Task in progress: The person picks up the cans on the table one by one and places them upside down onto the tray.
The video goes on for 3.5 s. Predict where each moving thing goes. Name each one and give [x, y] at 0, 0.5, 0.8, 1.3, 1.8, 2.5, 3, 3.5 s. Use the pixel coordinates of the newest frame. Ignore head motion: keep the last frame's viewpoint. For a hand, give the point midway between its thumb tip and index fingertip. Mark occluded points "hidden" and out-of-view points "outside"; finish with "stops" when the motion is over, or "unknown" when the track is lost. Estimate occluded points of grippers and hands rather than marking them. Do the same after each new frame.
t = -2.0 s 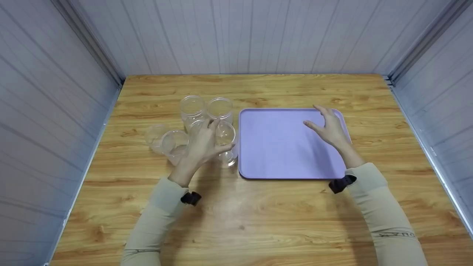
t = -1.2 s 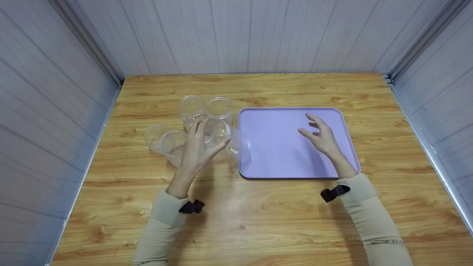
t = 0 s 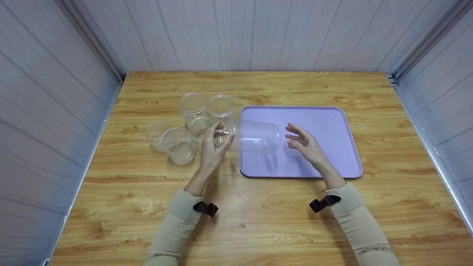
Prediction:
tall clear plastic jar: [253, 137] [259, 138] [263, 139] [266, 138] [268, 135] [275, 125] [291, 121] [304, 119]
left hand: [225, 127] [229, 129] [231, 130] [233, 131] [234, 128] [233, 117] [233, 109] [228, 103]
right hand: [286, 131] [285, 130] [285, 129] [287, 129] [288, 127] [294, 119] [304, 108] [310, 101]

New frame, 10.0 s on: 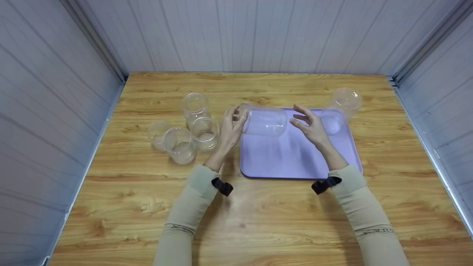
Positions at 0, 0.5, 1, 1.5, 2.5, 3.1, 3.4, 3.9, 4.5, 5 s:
medium clear plastic jar: [262, 120] [266, 122] [268, 122] [268, 122] [267, 121] [280, 118] [285, 115] [291, 116] [295, 114] [295, 113]
left hand: [241, 107] [243, 111] [244, 112] [243, 112] [238, 112] [228, 110] [223, 111] [213, 113] [197, 117] [186, 122]
right hand: [290, 111] [287, 111] [285, 111] [284, 112] [283, 109] [285, 104] [287, 102] [292, 101] stops

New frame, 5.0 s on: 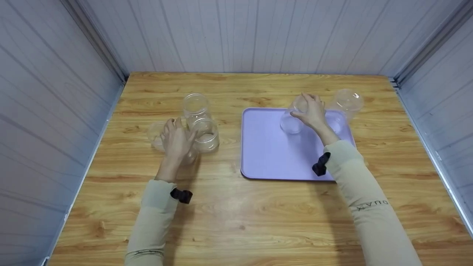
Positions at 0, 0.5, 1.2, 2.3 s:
left hand: [186, 122] [180, 127] [181, 132] [184, 137]

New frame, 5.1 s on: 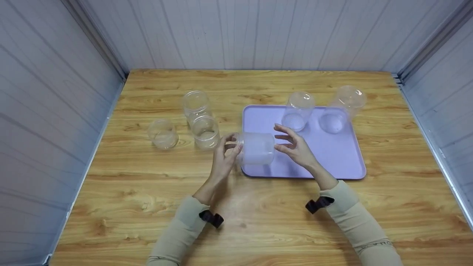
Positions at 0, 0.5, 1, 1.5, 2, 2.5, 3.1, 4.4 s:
short frosted plastic jar: [255, 149] [260, 147] [262, 146] [260, 144] [259, 137] [259, 125] [261, 116] [262, 114]
left hand: [236, 139] [240, 139] [242, 138] [240, 136] [233, 133] [226, 133] [215, 125] [210, 121]
right hand: [273, 134] [272, 134] [272, 134] [270, 131] [270, 124] [267, 112] [263, 104] [255, 102]

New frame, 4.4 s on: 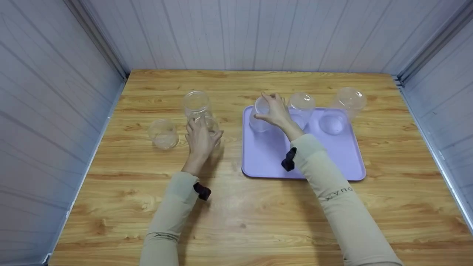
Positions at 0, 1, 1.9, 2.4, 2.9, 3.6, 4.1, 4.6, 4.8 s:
short clear plastic jar: [206, 133] [206, 133] [210, 134] [217, 135] [224, 135] [232, 134] [238, 134] [244, 133] [246, 134]
left hand: [210, 121] [211, 121] [214, 123] [219, 122] [224, 124] [227, 124] [230, 124] stops
right hand: [255, 103] [254, 103] [252, 103] [253, 99] [251, 98] [257, 108] [262, 119] [263, 125] [263, 126]

